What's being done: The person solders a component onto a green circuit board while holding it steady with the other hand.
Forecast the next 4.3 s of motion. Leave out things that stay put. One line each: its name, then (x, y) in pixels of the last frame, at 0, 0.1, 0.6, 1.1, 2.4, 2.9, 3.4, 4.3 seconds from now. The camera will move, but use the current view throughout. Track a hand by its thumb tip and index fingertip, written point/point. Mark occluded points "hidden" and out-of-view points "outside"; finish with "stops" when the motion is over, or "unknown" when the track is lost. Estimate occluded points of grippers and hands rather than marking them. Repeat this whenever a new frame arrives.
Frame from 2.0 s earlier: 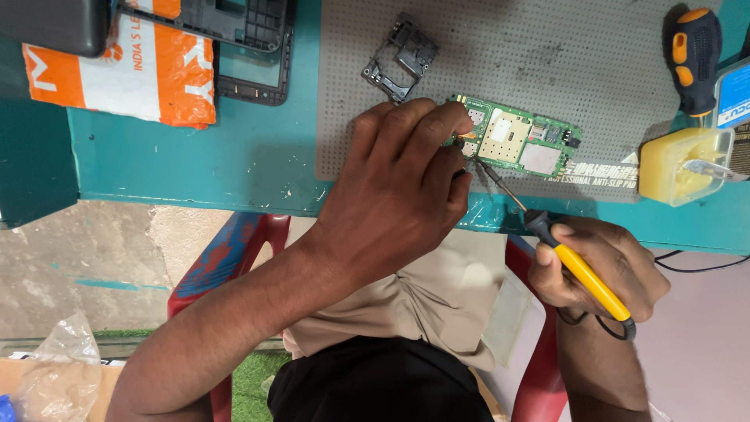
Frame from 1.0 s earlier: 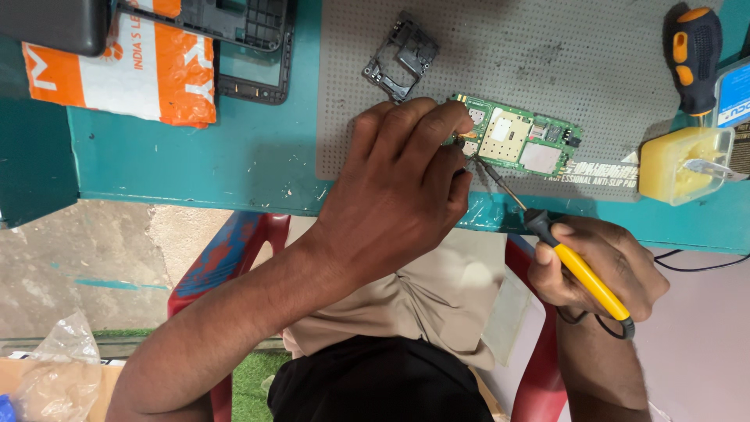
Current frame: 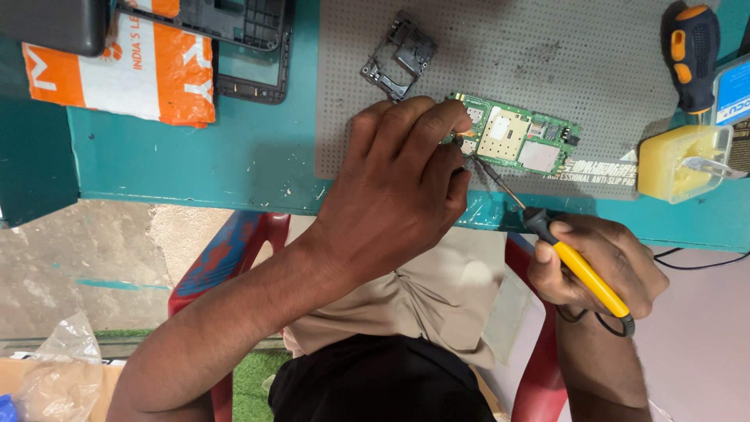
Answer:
yellow-handled soldering iron: (560, 246) (560, 246) (560, 246) (560, 246) (571, 247) (578, 246) (572, 247) (585, 237)
green phone circuit board: (510, 135) (510, 135) (511, 134) (511, 134) (515, 160) (517, 155) (519, 147) (526, 128)
left hand: (454, 172)/(440, 159) (453, 172)/(439, 160) (455, 174)/(442, 160) (453, 174)/(440, 160) (463, 197)/(458, 167) (448, 156)/(484, 114) (446, 165)/(477, 98) (479, 191)/(466, 144)
right hand: (544, 233)/(569, 228) (543, 233)/(569, 229) (544, 235)/(569, 227) (543, 233)/(568, 227) (551, 233)/(572, 222) (559, 239)/(582, 221) (552, 238)/(575, 224) (566, 232)/(593, 214)

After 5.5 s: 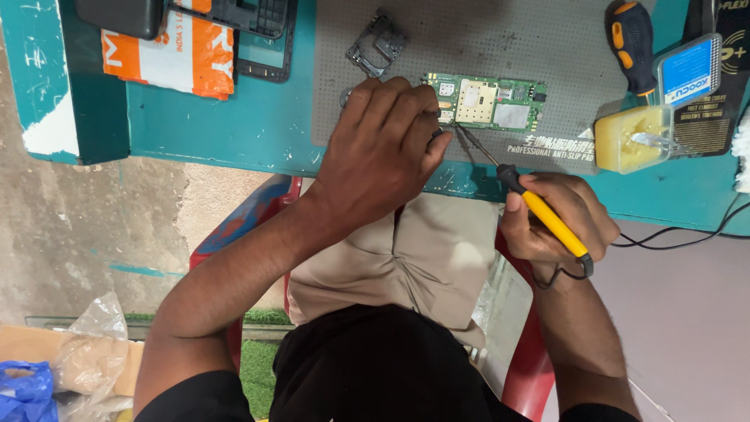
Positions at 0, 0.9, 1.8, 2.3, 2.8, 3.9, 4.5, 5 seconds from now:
left hand: (447, 140)/(427, 111) (442, 141)/(423, 116) (443, 139)/(419, 131) stops

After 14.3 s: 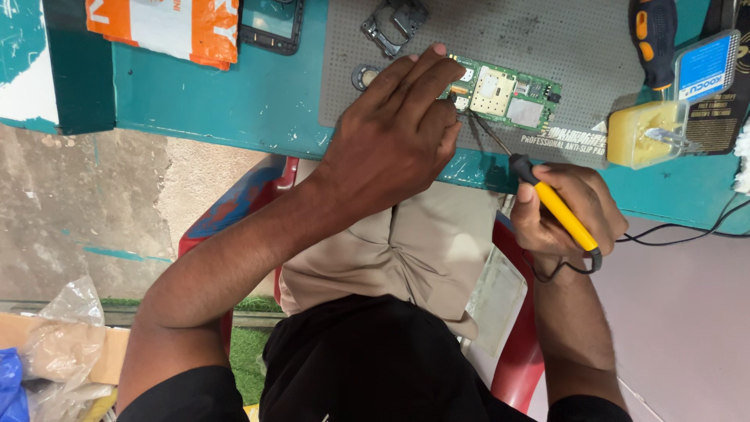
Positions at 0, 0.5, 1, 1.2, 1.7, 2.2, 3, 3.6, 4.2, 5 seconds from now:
yellow-handled soldering iron: (540, 186) (539, 186) (537, 186) (537, 185) (540, 186) (539, 188) (576, 194) (569, 207) (551, 196) (544, 190)
green phone circuit board: (498, 93) (499, 93) (497, 92) (498, 92) (498, 93) (498, 93) (508, 109) (526, 112) (521, 95) (518, 89)
left hand: (448, 122)/(433, 117) (451, 121)/(434, 115) (454, 119)/(440, 106) (455, 118)/(440, 104) (454, 117)/(441, 104) (453, 118)/(441, 104) (461, 130)/(452, 118) (473, 140)/(467, 122) (468, 116)/(462, 108) (467, 113)/(460, 105)
right hand: (521, 177)/(544, 168) (520, 176)/(541, 168) (520, 176)/(542, 169) (521, 176)/(543, 168) (522, 175)/(543, 168) (522, 179)/(545, 170) (554, 179)/(575, 167) (555, 188)/(574, 180) (538, 179)/(554, 174) (529, 175)/(545, 171)

